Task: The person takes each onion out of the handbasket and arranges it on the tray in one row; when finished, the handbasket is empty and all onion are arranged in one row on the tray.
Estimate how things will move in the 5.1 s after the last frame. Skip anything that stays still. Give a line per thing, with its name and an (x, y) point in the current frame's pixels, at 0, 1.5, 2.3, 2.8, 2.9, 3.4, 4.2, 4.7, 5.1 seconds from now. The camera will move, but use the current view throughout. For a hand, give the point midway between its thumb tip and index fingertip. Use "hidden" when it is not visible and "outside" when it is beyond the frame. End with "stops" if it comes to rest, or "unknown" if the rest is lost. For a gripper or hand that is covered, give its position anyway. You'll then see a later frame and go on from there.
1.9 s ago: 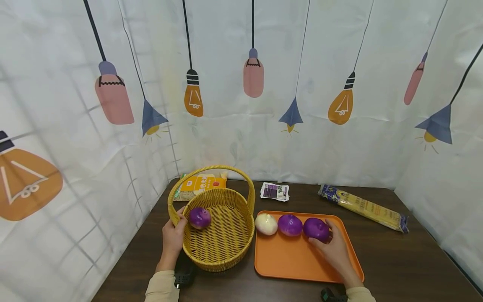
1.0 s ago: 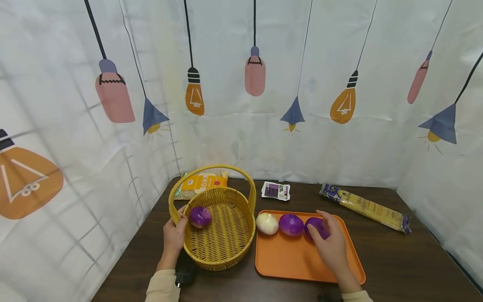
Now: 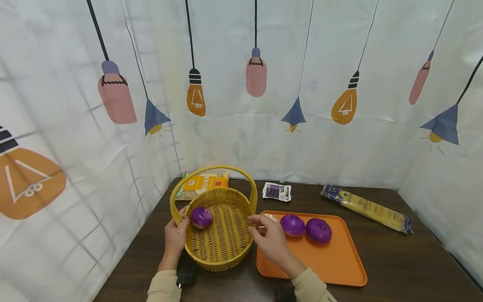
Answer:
right hand: (239, 226) (196, 229) (192, 206) (193, 209) (195, 210) (192, 218) (189, 223) (191, 216) (194, 219)

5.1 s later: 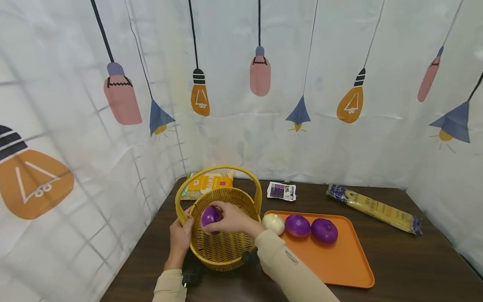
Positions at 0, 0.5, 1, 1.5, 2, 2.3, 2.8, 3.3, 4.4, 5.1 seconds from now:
purple and white onion: (211, 218) (224, 218) (241, 219) (257, 221) (285, 221) (300, 223) (325, 222) (346, 223) (356, 233) (353, 235)
right hand: (199, 219) (214, 218) (230, 220) (249, 222) (278, 222) (294, 223) (320, 220) (343, 224) (353, 234) (347, 236)

